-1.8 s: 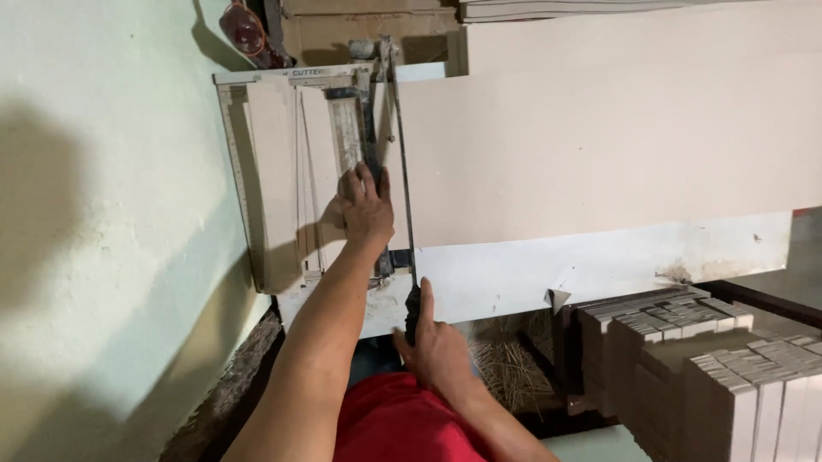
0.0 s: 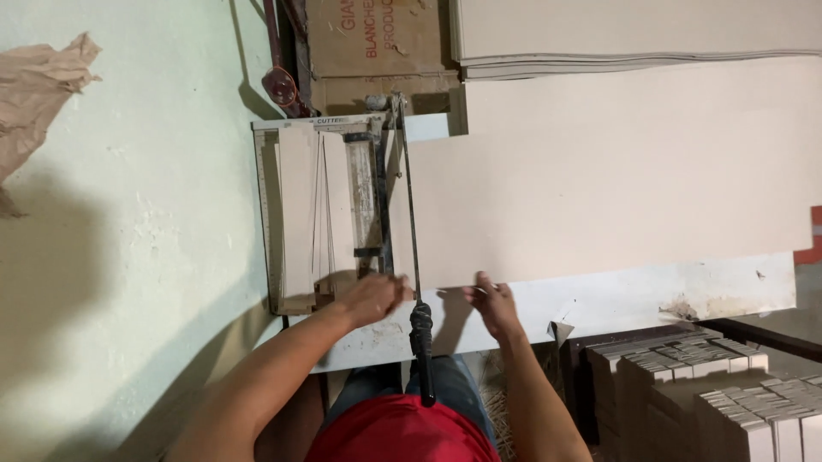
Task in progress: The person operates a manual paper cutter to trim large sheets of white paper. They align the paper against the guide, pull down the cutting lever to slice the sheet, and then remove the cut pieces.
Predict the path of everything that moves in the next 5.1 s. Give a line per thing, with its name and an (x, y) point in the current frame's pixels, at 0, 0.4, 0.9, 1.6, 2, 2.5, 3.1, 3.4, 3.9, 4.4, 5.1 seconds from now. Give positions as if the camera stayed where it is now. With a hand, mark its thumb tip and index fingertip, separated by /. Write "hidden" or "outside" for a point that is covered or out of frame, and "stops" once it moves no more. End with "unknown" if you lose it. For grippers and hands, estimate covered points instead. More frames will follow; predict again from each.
large off-white paper sheet: (604, 203) (595, 200) (612, 200) (601, 203) (607, 214) (584, 188) (576, 180) (576, 180) (576, 180) (602, 188) (584, 191)
cutter blade lever with black handle: (416, 257) (416, 257) (416, 257) (416, 257) (416, 257) (416, 257) (410, 240) (414, 237) (415, 245) stops
narrow off-white paper strip: (401, 208) (401, 208) (397, 200) (327, 219) (299, 211) stops
narrow off-white paper strip: hidden hidden hidden hidden hidden hidden hidden (399, 195) (399, 195) (334, 208) (335, 202)
left hand: (398, 305)/(396, 304) (394, 277)/(397, 261) (422, 288)/(420, 290) (358, 320)/(358, 328) (305, 294)/(305, 297) (355, 256)/(360, 239) (388, 258)/(392, 200) (391, 256)/(392, 203) (397, 256)/(407, 215) (359, 287)/(359, 280) (397, 259)/(393, 205)
right hand: (481, 273)/(480, 283) (501, 274)/(504, 283) (538, 279)/(544, 298) (501, 282)/(504, 293) (490, 295)/(493, 305) (465, 262)/(457, 273) (387, 331)/(423, 282) (410, 327)/(425, 296) (402, 334)/(428, 298) (511, 258)/(511, 272) (469, 267)/(464, 281)

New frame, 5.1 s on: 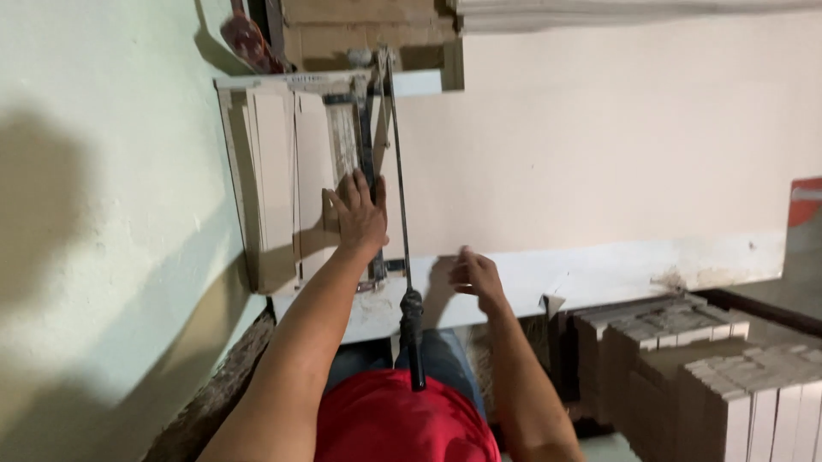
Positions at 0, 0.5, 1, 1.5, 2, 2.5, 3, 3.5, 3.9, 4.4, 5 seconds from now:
large off-white paper sheet: (584, 167) (584, 167) (584, 167) (580, 181) (584, 167) (584, 167) (584, 167) (579, 192) (575, 174) (575, 174) (578, 183)
cutter blade lever with black handle: (405, 225) (402, 214) (403, 231) (403, 231) (406, 224) (402, 211) (404, 228) (404, 228) (404, 228) (403, 206) (404, 232)
narrow off-white paper strip: hidden (388, 166) (374, 193) (320, 179) (320, 179) (320, 179) (320, 179) hidden hidden hidden hidden
narrow off-white paper strip: hidden hidden hidden hidden hidden (385, 163) (391, 186) (316, 193) (315, 187) (315, 187) hidden
narrow off-white paper strip: hidden hidden hidden hidden hidden hidden hidden hidden hidden (390, 173) (328, 189)
left hand: (386, 240)/(381, 181) (384, 239)/(380, 178) (388, 266)/(380, 271) (374, 239)/(371, 204) (388, 238)/(384, 177) (388, 236)/(385, 174) (380, 223)/(393, 216) (343, 247)/(350, 232) (388, 238)/(376, 189) (386, 238)/(382, 175) (359, 267)/(359, 267)
right hand: (463, 248)/(458, 260) (407, 312)/(417, 275) (482, 248)/(497, 253) (468, 254)/(466, 265) (394, 305)/(420, 268) (404, 315)/(416, 278) (435, 288)/(444, 277) (485, 263)/(484, 272) (458, 250)/(448, 267) (408, 312)/(419, 275) (504, 243)/(509, 258)

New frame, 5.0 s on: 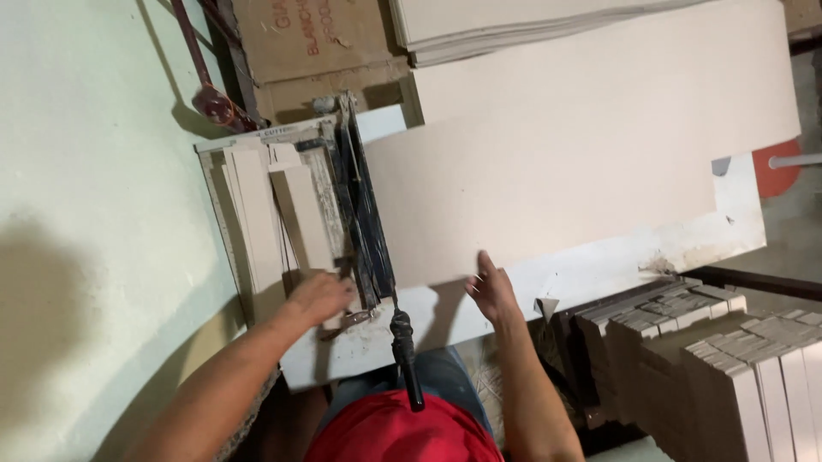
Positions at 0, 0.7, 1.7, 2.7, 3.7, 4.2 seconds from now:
large off-white paper sheet: (539, 187) (528, 179) (528, 179) (538, 204) (519, 179) (519, 179)
cutter blade lever with black handle: (387, 257) (387, 257) (386, 248) (387, 258) (383, 238) (386, 250)
narrow off-white paper strip: hidden hidden (361, 200) (305, 234) (300, 223) (300, 223)
left hand: (348, 295)/(349, 295) (373, 263)/(360, 206) (378, 264)/(362, 203) (328, 288)/(330, 282) (375, 266)/(358, 207) (375, 263)/(375, 217)
right hand: (483, 253)/(493, 267) (423, 286)/(427, 289) (396, 338)/(408, 302) (483, 275)/(481, 284) (394, 339)/(404, 300) (392, 344)/(412, 296)

